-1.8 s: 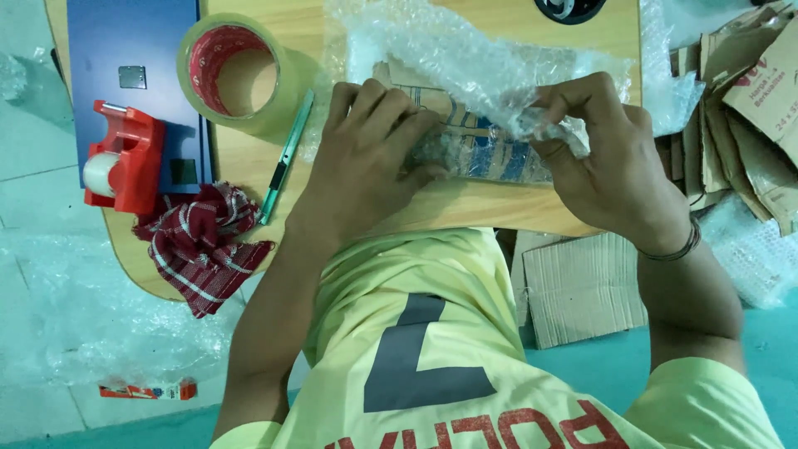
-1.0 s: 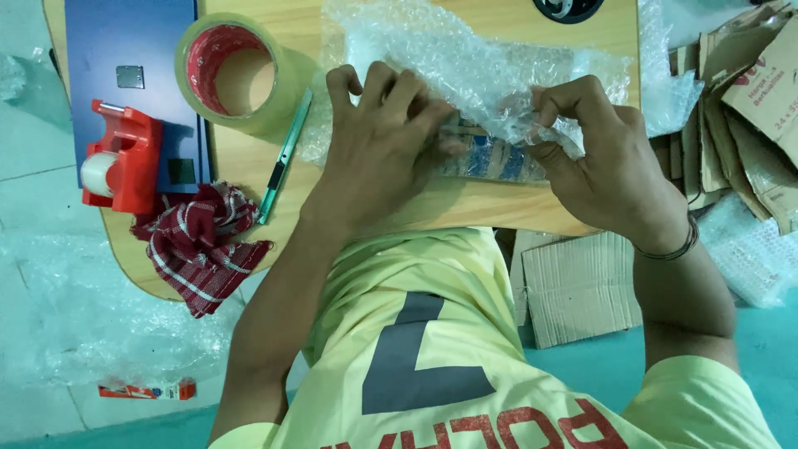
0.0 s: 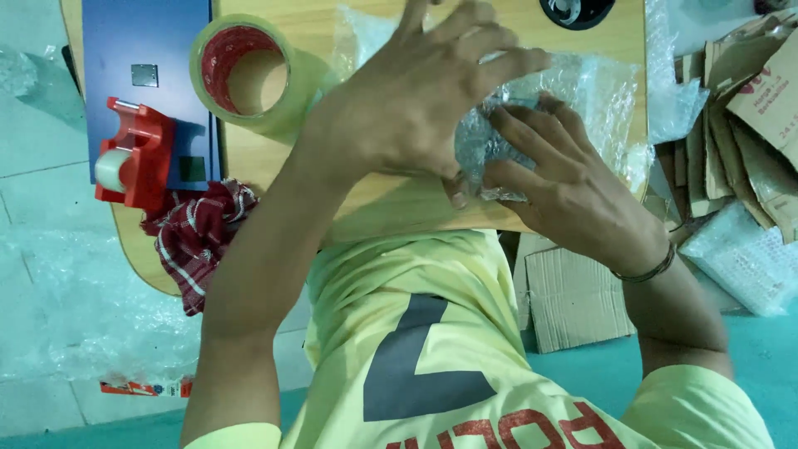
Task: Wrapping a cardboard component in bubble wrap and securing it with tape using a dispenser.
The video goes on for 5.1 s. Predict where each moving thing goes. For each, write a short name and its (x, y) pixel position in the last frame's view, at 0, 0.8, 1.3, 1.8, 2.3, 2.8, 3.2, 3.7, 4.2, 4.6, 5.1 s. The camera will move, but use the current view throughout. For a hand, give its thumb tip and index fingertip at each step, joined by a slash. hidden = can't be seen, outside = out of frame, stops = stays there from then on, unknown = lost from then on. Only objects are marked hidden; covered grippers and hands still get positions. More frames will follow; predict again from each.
cardboard package in bubble wrap: (493, 115) (468, 119) (462, 118) (509, 145) (460, 114) (450, 106) (440, 139) (419, 158) (386, 123) stops
red tape dispenser: (132, 155) (132, 155) (132, 155) (132, 155) (132, 155) (132, 155) (132, 155) (132, 155) (125, 158) (274, 182) (360, 171)
left hand: (438, 207)/(540, 64) (382, 185)/(384, 183) (373, 168)/(374, 168) (375, 130)/(369, 134) (362, 74)/(355, 56) (361, 68)/(364, 36) (370, 77)/(368, 66) (360, 120)/(354, 95) (166, 185)/(69, 155) (269, 212)/(226, 162) (352, 199)/(340, 156)
right hand: (501, 194)/(496, 177) (527, 171)/(514, 137) (534, 162)/(522, 152) (626, 161)/(672, 170) (568, 59)/(582, 63) (546, 55)/(558, 53) (529, 67)/(534, 62) (530, 81)/(542, 45) (610, 28)/(613, 18) (506, 132)/(497, 99) (398, 205)/(411, 167)

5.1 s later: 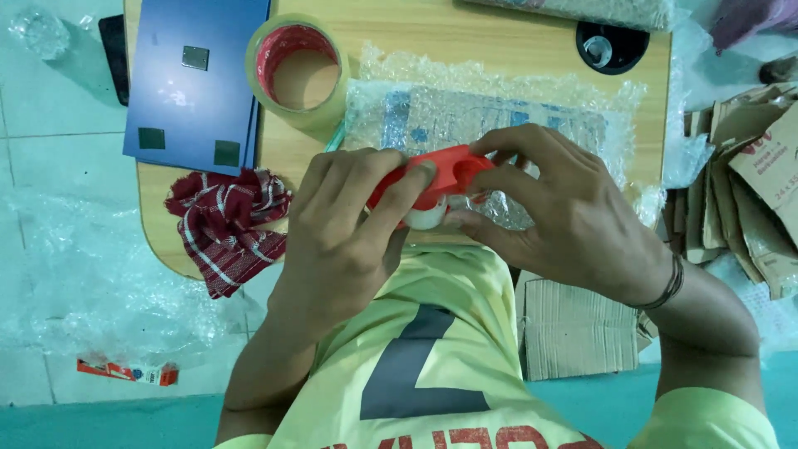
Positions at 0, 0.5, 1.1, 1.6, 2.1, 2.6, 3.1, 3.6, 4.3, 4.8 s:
cardboard package in bubble wrap: (486, 135) (486, 135) (486, 135) (486, 135) (486, 135) (486, 135) (486, 135) (486, 135) (486, 135) (489, 162)
red tape dispenser: (430, 182) (422, 189) (438, 205) (455, 216) (445, 217) (317, 178) (202, 124) (218, 129) stops
strip of clear tape: hidden hidden hidden hidden hidden (548, 207) (517, 157) (478, 197) (359, 108) (394, 46)
left hand: (418, 208)/(425, 165) (396, 213)/(407, 165) (406, 230)/(426, 182) (419, 242)/(442, 196) (417, 245)/(430, 193) (334, 196)/(293, 147) (235, 156)/(164, 119) (442, 199)/(462, 161) (355, 111)/(353, 105) (379, 27)/(371, 18)
right hand: (457, 219)/(476, 185) (512, 219)/(532, 219) (510, 240)/(533, 232) (519, 245)/(544, 228) (514, 243)/(530, 228) (553, 220)/(548, 198) (525, 180)/(520, 142) (513, 218)/(492, 89) (472, 93)/(490, 31) (447, 71)/(445, 51)

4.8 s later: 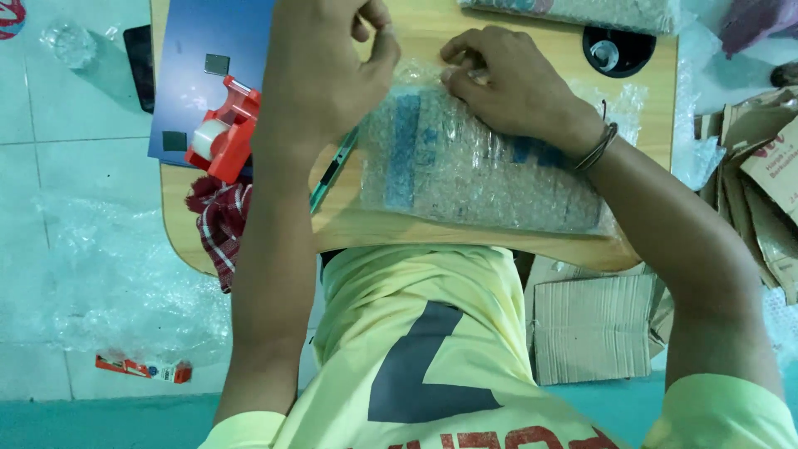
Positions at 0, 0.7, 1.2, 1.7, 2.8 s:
cardboard package in bubble wrap: (489, 160) (504, 152) (506, 156) stops
strip of clear tape: (399, 52) (442, 75) (439, 89) hidden hidden
left hand: (385, 35)/(377, 26) (424, 64)/(423, 57) (415, 93)/(417, 80) (418, 119)/(419, 123) (390, 151)/(408, 114)
right hand: (451, 77)/(450, 59) (457, 86)/(454, 69) (456, 89)/(454, 74) (444, 86)/(448, 78) (441, 92)/(449, 81)

